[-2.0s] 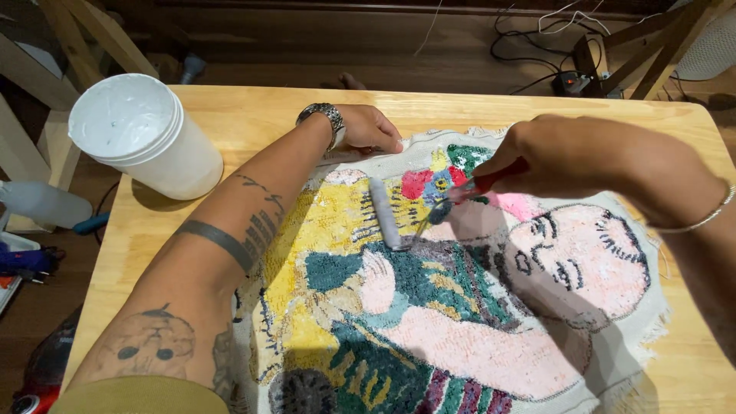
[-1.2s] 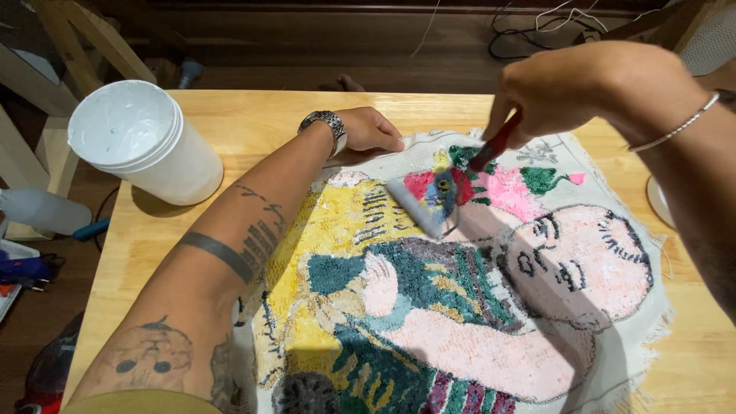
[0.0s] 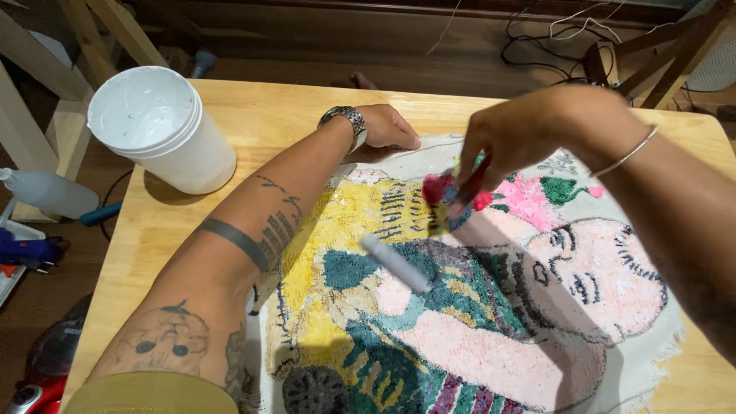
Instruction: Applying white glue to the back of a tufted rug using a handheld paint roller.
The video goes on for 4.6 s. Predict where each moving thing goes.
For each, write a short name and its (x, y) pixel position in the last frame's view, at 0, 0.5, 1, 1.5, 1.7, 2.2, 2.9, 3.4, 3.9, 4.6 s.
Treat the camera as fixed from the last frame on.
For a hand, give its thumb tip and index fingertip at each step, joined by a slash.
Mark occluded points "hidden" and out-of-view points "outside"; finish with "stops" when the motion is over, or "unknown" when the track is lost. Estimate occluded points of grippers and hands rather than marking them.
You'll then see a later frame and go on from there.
small paint roller with red handle: (446, 216) (441, 207) (428, 180) (448, 177) (434, 175) (434, 176) (389, 178) (386, 175) (355, 187) (340, 194)
left hand: (418, 147)/(415, 143) (410, 143)/(408, 141) (347, 155)/(328, 163) (347, 153)/(344, 156) (348, 152)/(345, 157) (349, 154)/(344, 156) (353, 154)/(348, 153) (357, 159)/(350, 155) stops
right hand: (488, 194)/(471, 185) (477, 212)/(449, 203) (464, 178)/(452, 164) (482, 170)/(472, 159) (464, 168)/(455, 153) (472, 168)/(462, 154) (424, 171)/(422, 162) (399, 170)/(395, 161) (371, 181)/(384, 166) (353, 193)/(367, 177)

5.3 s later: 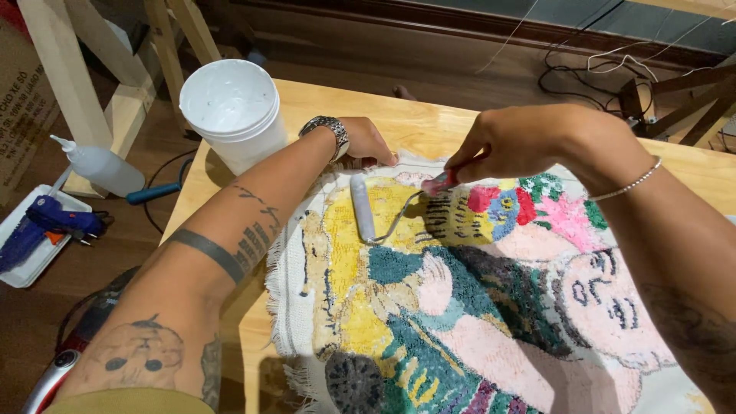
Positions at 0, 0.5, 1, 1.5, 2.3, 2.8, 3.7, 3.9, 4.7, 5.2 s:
small paint roller with red handle: (424, 187) (505, 190) (453, 173) (414, 181) (424, 182) (436, 183) (435, 184) (439, 188) (430, 196) (424, 200)
left hand: (395, 167)/(378, 168) (385, 154)/(362, 166) (347, 163)/(343, 171) (344, 168)/(339, 174) (343, 168)/(346, 176) (343, 170)/(346, 178) (343, 171)/(345, 182) (332, 175)/(338, 193) (326, 184)/(331, 194) (325, 185)/(331, 193)
right hand: (451, 186)/(447, 172) (547, 178)/(542, 165) (476, 168)/(461, 159) (441, 170)/(433, 162) (456, 176)/(447, 164) (457, 183)/(448, 172) (462, 178)/(455, 164) (473, 184)/(457, 170) (463, 195)/(443, 180) (455, 197)/(435, 184)

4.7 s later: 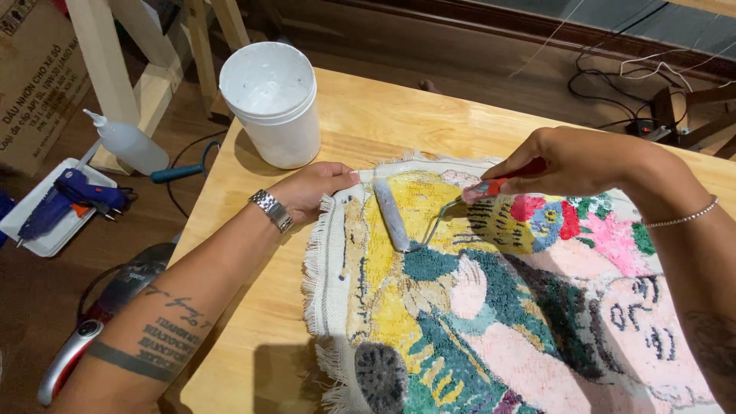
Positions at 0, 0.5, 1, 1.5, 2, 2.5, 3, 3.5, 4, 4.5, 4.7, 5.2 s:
small paint roller with red handle: (465, 195) (459, 199) (444, 204) (488, 180) (468, 225) (449, 242) (444, 239) (447, 243) (458, 233) (446, 247) (444, 256) (439, 251)
right hand: (500, 197)/(479, 180) (491, 199)/(471, 184) (485, 203)/(465, 187) (525, 202)/(522, 215) (507, 244)/(497, 283) (474, 265)/(461, 303) (463, 278)/(466, 291) (460, 286)/(474, 281) (469, 277)/(468, 285) (466, 270)/(454, 310) (465, 278)/(452, 316) (459, 277)/(446, 316)

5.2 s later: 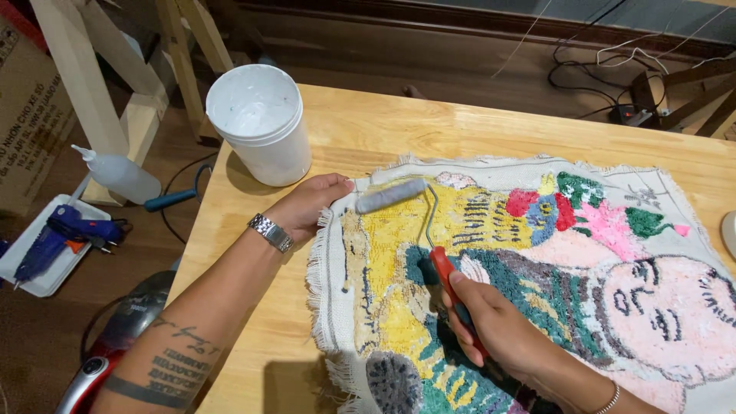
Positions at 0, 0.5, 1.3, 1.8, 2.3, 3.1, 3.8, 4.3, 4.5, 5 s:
small paint roller with red handle: (435, 250) (515, 259) (489, 244) (484, 246) (479, 260) (481, 265) (489, 263) (489, 270) (495, 258) (504, 256)
left hand: (352, 185)/(358, 194) (365, 179)/(367, 185) (446, 170)/(439, 177) (445, 168)/(437, 177) (441, 166)/(434, 176) (439, 166)/(431, 173) (458, 171)/(450, 183) stops
right hand: (456, 274)/(447, 313) (549, 294)/(555, 347) (498, 271)/(479, 301) (487, 279)/(465, 298) (478, 285)/(459, 292) (483, 296)/(462, 302) (487, 299)/(468, 293) (487, 299)/(474, 284) (491, 288)/(471, 292) (496, 292)/(495, 304)

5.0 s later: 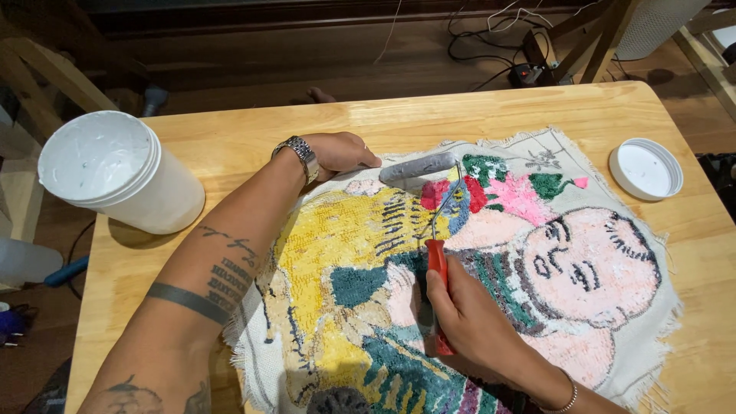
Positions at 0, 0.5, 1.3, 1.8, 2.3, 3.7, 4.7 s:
small paint roller with red handle: (434, 239) (422, 246) (421, 249) (429, 244) (439, 249) (467, 235) (539, 255)
left hand: (381, 162)/(376, 174) (380, 163)/(373, 172) (377, 161)/(374, 175) (378, 163)/(375, 176) (375, 154)/(366, 171) (412, 149)/(410, 162) (474, 145)/(443, 164)
right hand: (432, 277)/(436, 288) (424, 287)/(442, 278) (427, 284)/(427, 289) (438, 279)/(430, 297) (458, 278)/(442, 285) (481, 256)/(463, 280) (542, 285)/(518, 308)

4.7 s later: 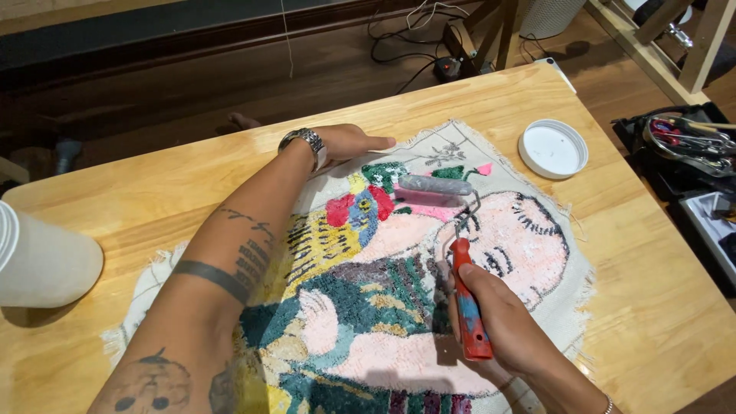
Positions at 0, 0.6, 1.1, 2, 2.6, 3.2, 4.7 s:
small paint roller with red handle: (459, 239) (454, 215) (476, 218) (468, 190) (450, 197) (470, 212) (461, 210)
left hand: (391, 142)/(372, 165) (397, 142)/(396, 157) (396, 148)/(397, 162) (393, 150)/(396, 158) (392, 151)/(396, 158) (399, 146)/(397, 153) (386, 155)/(378, 162)
right hand: (464, 269)/(448, 295) (462, 244)/(444, 265) (491, 240)/(480, 261) (493, 209)/(489, 232) (471, 223)/(467, 241) (492, 236)/(490, 255) (482, 232)/(488, 263)

